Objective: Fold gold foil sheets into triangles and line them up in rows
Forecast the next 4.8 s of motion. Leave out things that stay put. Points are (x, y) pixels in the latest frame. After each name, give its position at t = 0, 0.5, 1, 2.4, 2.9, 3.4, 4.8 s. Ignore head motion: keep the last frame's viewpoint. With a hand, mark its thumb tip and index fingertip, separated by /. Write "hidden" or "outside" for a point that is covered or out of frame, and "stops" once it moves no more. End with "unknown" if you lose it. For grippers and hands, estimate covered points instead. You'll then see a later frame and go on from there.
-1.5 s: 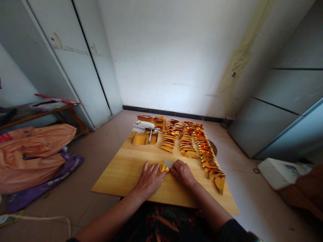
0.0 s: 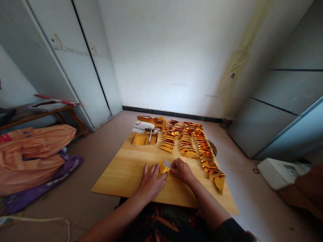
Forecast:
left hand: (165, 180)/(168, 172) (162, 171)/(163, 170) (159, 171)/(160, 171) (160, 174)/(160, 171) (161, 175)/(161, 171) (161, 175)/(163, 171) (158, 170)/(163, 167)
right hand: (173, 168)/(173, 168) (170, 173)/(169, 175) (170, 178)/(167, 173) (166, 170)/(165, 172) (165, 170)/(166, 171) (165, 170)/(167, 168) (165, 175)/(165, 177)

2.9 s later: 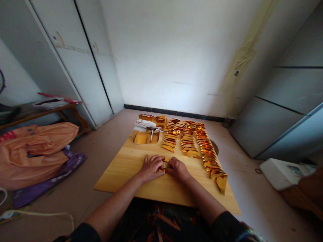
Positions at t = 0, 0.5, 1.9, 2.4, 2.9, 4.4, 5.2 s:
gold foil sheet: (166, 165) (166, 165) (166, 166) (169, 164) (169, 162) (172, 159) (172, 158)
left hand: (162, 173)/(162, 170) (162, 173)/(164, 170) (160, 169)/(165, 166) (165, 166)/(170, 161) (165, 166)/(166, 164) (165, 160)/(167, 162) (165, 157)/(167, 156)
right hand: (166, 169)/(168, 169) (167, 169)/(169, 167) (166, 174)/(167, 176) (174, 169)/(174, 171) (171, 168)/(173, 171) (177, 163)/(177, 165) (179, 160)/(178, 160)

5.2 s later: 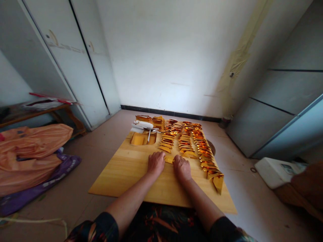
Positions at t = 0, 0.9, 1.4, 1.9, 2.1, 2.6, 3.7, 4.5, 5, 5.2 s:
gold foil sheet: (169, 159) (169, 161) (168, 160) (169, 160) (170, 160) (169, 161) (167, 160) (163, 161) stops
left hand: (162, 158)/(164, 157) (163, 162)/(167, 162) (165, 164)/(167, 163) (164, 165)/(167, 163) (163, 165)/(167, 164) (164, 165)/(167, 163) (164, 161)/(164, 161) (160, 163)/(159, 163) (159, 163)/(159, 163) (160, 163)/(161, 159)
right hand: (176, 161)/(175, 161) (175, 160)/(174, 162) (171, 161)/(174, 161) (176, 161)/(175, 162) (178, 160)/(177, 161) (174, 163)/(176, 161) (170, 161)/(169, 161) (166, 160)/(169, 158) (165, 161)/(169, 156) (168, 159)/(170, 157)

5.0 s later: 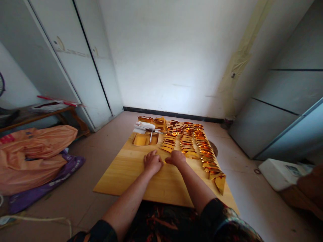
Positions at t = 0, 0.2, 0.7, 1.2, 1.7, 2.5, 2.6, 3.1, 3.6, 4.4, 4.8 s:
gold foil sheet: (164, 161) (166, 161) (171, 161) (173, 161) (174, 161) (172, 160) (173, 160) (172, 160) (170, 160) stops
left hand: (161, 164)/(161, 163) (162, 163)/(163, 160) (167, 163)/(170, 163) (170, 162)/(172, 162) (169, 163)/(173, 160) (169, 163)/(171, 160) (169, 162)/(171, 161) (169, 161)/(170, 160) (167, 162)/(169, 158) stops
right hand: (167, 161)/(171, 157) (170, 160)/(172, 158) (177, 159)/(176, 158) (178, 160)/(177, 159) (182, 162)/(179, 162) (177, 162)/(176, 163) (176, 162)/(176, 163) (175, 162)/(175, 163) stops

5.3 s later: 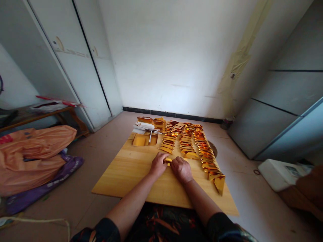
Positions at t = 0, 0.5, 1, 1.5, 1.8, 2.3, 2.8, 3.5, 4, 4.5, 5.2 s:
gold foil sheet: (168, 161) (168, 161) (168, 160) (169, 157) (169, 159) (168, 159) (169, 158) (171, 157) (197, 134) (196, 133) (196, 130)
left hand: (164, 162)/(170, 156) (164, 163)/(170, 155) (164, 162)/(167, 151) (168, 162)/(168, 164) (167, 163)/(167, 166) (169, 162)/(168, 166) (167, 159)/(167, 163) (173, 157)/(170, 162) (174, 160)/(172, 164) (171, 169)/(173, 171) (171, 173)/(174, 176)
right hand: (173, 162)/(174, 165) (174, 161)/(174, 165) (174, 161)/(174, 164) (174, 161)/(173, 164) (174, 160)/(174, 164) (173, 160)/(174, 164) (173, 161)/(173, 160) (177, 158)/(177, 162) (198, 136)/(198, 139) (196, 134)/(196, 136) (196, 133)/(195, 135)

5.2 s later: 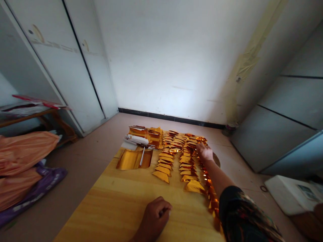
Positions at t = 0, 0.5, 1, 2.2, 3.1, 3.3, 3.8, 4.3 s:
gold foil sheet: (131, 159) (131, 159) (131, 159) (132, 158) (137, 154) (153, 172) (167, 207) (164, 208)
left hand: (168, 210)/(171, 214) (167, 212)/(170, 216) (167, 212)/(170, 216) (140, 163)/(141, 165) (137, 158)/(136, 158) (155, 180)/(154, 178) (163, 215)/(164, 219) (155, 208)/(161, 200)
right hand: (199, 148)/(198, 149) (197, 147)/(197, 147) (196, 147)/(196, 146) (171, 198)/(171, 202) (168, 201)/(167, 204) (166, 207)/(158, 198) (171, 191)/(176, 173) (172, 191)/(168, 178)

